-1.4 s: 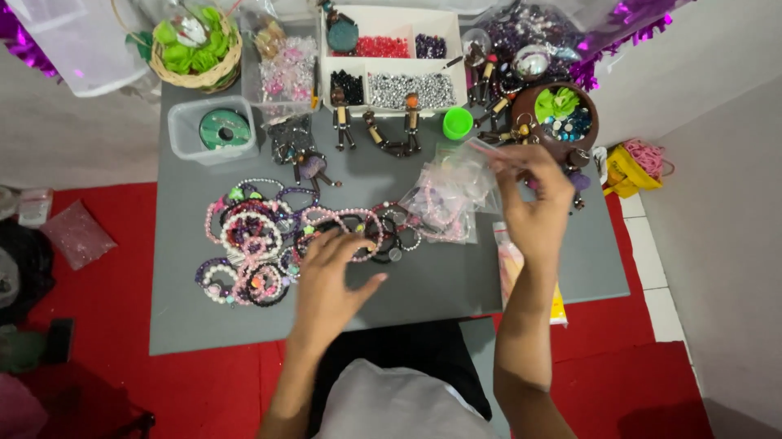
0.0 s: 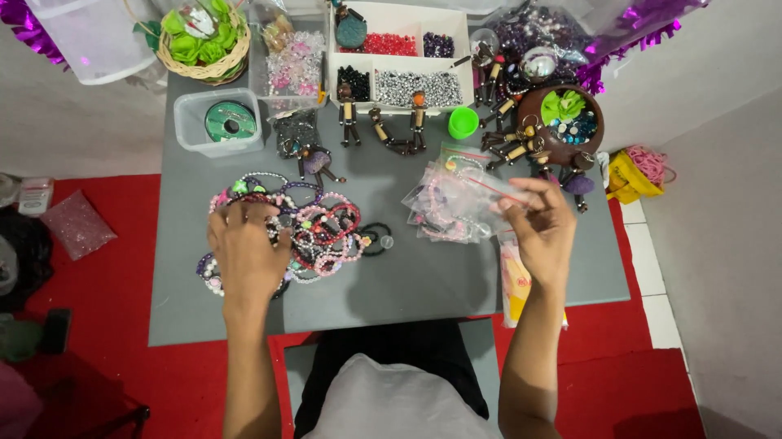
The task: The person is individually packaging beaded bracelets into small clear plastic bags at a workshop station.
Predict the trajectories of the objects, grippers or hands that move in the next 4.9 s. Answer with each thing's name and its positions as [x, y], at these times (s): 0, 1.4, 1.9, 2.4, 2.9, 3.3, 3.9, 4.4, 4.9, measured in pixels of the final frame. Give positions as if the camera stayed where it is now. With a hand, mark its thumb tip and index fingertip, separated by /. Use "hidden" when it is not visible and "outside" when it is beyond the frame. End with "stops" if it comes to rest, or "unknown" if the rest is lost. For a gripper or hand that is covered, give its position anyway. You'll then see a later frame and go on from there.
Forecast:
yellow-labelled pack of zip bags: [516, 280] [516, 280] [517, 279] [522, 280] [534, 272] [489, 290] [428, 269] [414, 270] [410, 274]
pile of beaded bracelets: [287, 235] [267, 237] stops
left hand: [283, 234]/[274, 218] [338, 262]/[334, 244] [327, 264]/[322, 247] [316, 269]/[316, 254] [318, 273]/[317, 260] [421, 316]/[419, 240] [444, 284]/[409, 208] [439, 277]/[396, 214] [437, 305]/[411, 255]
right hand: [497, 200]/[511, 178] [463, 225]/[481, 194] [533, 248]/[543, 224] [535, 249]/[565, 228] [510, 274]/[567, 261] [462, 306]/[513, 256] [476, 257]/[483, 247] [455, 238]/[453, 238] [533, 216]/[530, 234]

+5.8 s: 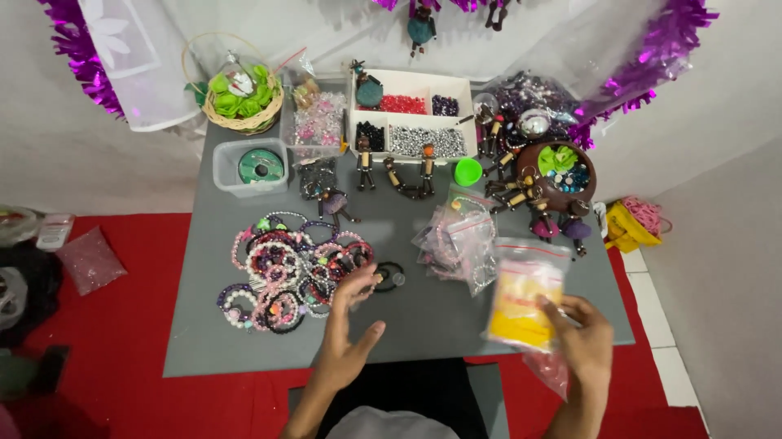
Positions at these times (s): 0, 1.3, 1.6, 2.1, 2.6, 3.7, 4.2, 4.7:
small clear zip bag: [549, 371] [437, 275] [425, 280] [414, 265] [419, 284] [407, 251] [401, 257] [407, 265]
left hand: [382, 320]/[373, 279] [416, 289]/[410, 260] [404, 282]/[398, 277] [368, 278]/[370, 284] [415, 283]/[401, 254] [390, 288]/[391, 254] [395, 290]/[393, 253] [396, 294]/[386, 246]
right hand: [541, 300]/[549, 301] [464, 273]/[457, 271] [458, 281]/[454, 260] [459, 271]/[454, 275] [430, 284]/[433, 284] [438, 308]/[440, 282] [449, 279]/[421, 278] [440, 292]/[439, 291]

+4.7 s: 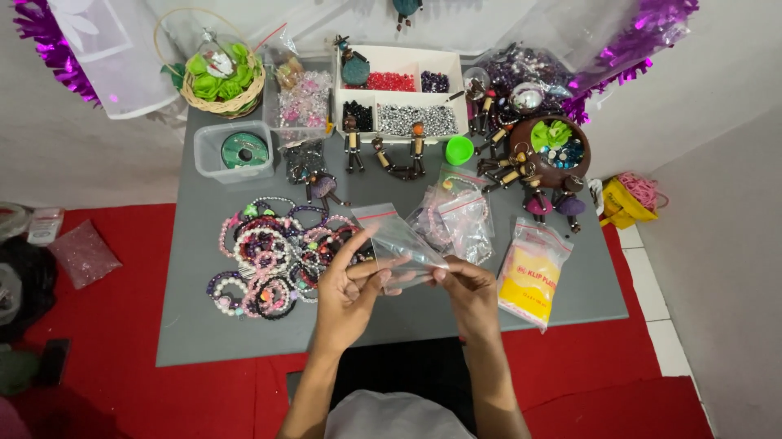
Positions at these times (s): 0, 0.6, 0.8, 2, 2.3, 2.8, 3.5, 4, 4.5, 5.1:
small clear zip bag: [398, 245] [408, 287] [375, 289] [406, 278] [399, 261] [413, 294] [317, 293] [274, 300] [272, 317] [269, 308]
red beaded bracelet: [344, 241] [344, 241] [344, 241] [344, 241] [344, 241] [344, 241] [344, 241] [344, 241] [348, 246] [357, 261]
left hand: [387, 274]/[375, 226] [377, 296]/[391, 280] [362, 287]/[379, 271] [395, 287]/[399, 280] [376, 285]/[379, 274] [418, 315]/[414, 273] [347, 307]/[302, 253] [274, 333]/[266, 261] [236, 317]/[278, 263] [266, 316]/[268, 264]
right hand: [434, 272]/[432, 271] [440, 241]/[438, 209] [426, 257]/[412, 242] [401, 297]/[405, 296] [421, 282]/[423, 285] [425, 285]/[426, 283] [396, 259]/[389, 249] [378, 252]/[381, 247] [373, 248]/[369, 241] [318, 238]/[320, 229]

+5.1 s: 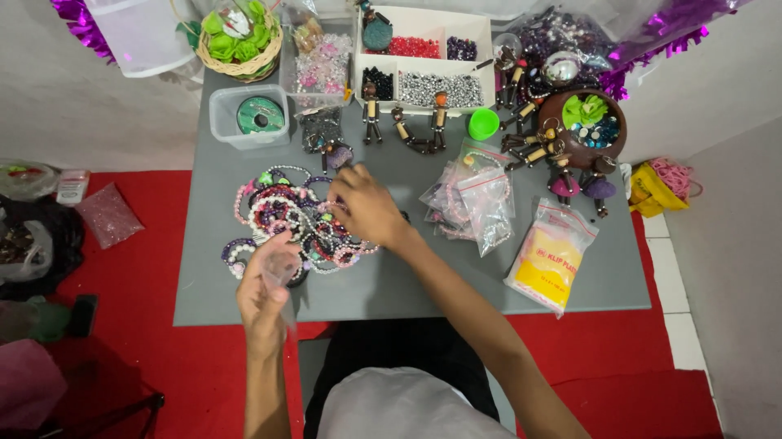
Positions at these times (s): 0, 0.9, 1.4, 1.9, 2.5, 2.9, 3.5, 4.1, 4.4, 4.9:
small clear zip bag: [282, 278] [307, 268] [304, 268] [323, 270] [340, 259] [362, 254] [383, 250] [384, 248] [391, 239] [414, 210]
black bracelet with yellow charm: hidden [356, 229] [356, 229] [360, 227] [402, 210] [418, 218] [395, 242] [384, 266] [396, 263] [402, 240]
red beaded bracelet: [372, 232] [397, 267] stops
pink beaded bracelet: [358, 198] [372, 189] [371, 194] [380, 190] stops
left hand: [279, 286]/[282, 234] [328, 281]/[297, 237] [326, 280]/[296, 236] [344, 285]/[311, 230] [369, 285]/[332, 224] [394, 278]/[348, 216] [417, 267]/[369, 215] [404, 247]/[372, 208] [406, 264]/[351, 200] [386, 251]/[375, 238]
right hand: [334, 210]/[336, 201] [374, 178]/[365, 163] [386, 192]/[373, 180] [377, 229]/[370, 215] [410, 197]/[397, 195] [411, 208]/[405, 200] [396, 227]/[388, 216] [394, 263]/[393, 249] [408, 235]/[409, 228] [452, 198]/[455, 193]

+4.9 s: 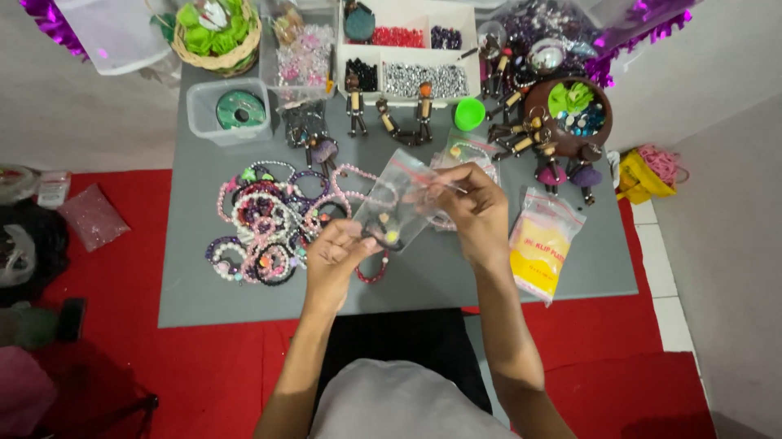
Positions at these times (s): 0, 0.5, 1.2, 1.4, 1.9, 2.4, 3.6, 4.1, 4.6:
small clear zip bag: [398, 201] [385, 221] [379, 230] [381, 232] [381, 225] [378, 223] [387, 260] [393, 259] [394, 263]
black bracelet with yellow charm: [384, 232] [364, 236] [367, 247] [370, 252] [366, 246] [376, 232] hidden hidden hidden
left hand: [372, 244]/[361, 231] [366, 250]/[350, 229] [371, 257]/[351, 228] [359, 244]/[353, 235] [380, 262]/[351, 234] [373, 244]/[340, 205] [389, 258]/[385, 259] [393, 256]/[392, 255] [392, 257]/[392, 258]
right hand: [435, 188]/[438, 182] [429, 216]/[439, 196] [415, 230]/[429, 207] [418, 231]/[433, 206] [417, 226]/[432, 200] [416, 230]/[420, 215] [398, 255]/[397, 252] [396, 257]/[393, 254] [399, 257]/[398, 260]

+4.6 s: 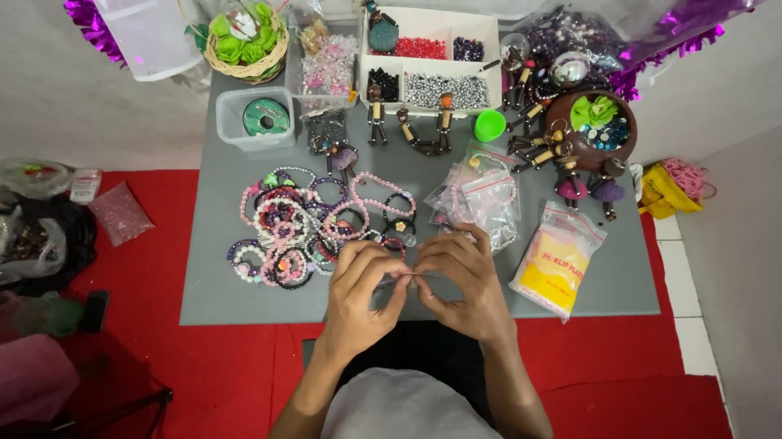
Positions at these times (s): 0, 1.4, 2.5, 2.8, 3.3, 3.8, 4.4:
small clear zip bag: [409, 277] [411, 277] [413, 274] [414, 276] [427, 258] [451, 278] [411, 240]
black bracelet with yellow charm: hidden hidden hidden hidden hidden [420, 293] [393, 259]
left hand: [407, 271]/[408, 272] [391, 274]/[393, 280] [392, 269]/[390, 273] [395, 268]/[396, 272] [378, 269]/[380, 275] [410, 289]/[401, 252] [390, 275]/[361, 241]
right hand: [414, 271]/[413, 275] [426, 272]/[426, 272] [432, 267]/[428, 264] [425, 275]/[425, 261] [449, 240]/[437, 245] [471, 262]/[476, 264] [408, 273]/[413, 256]

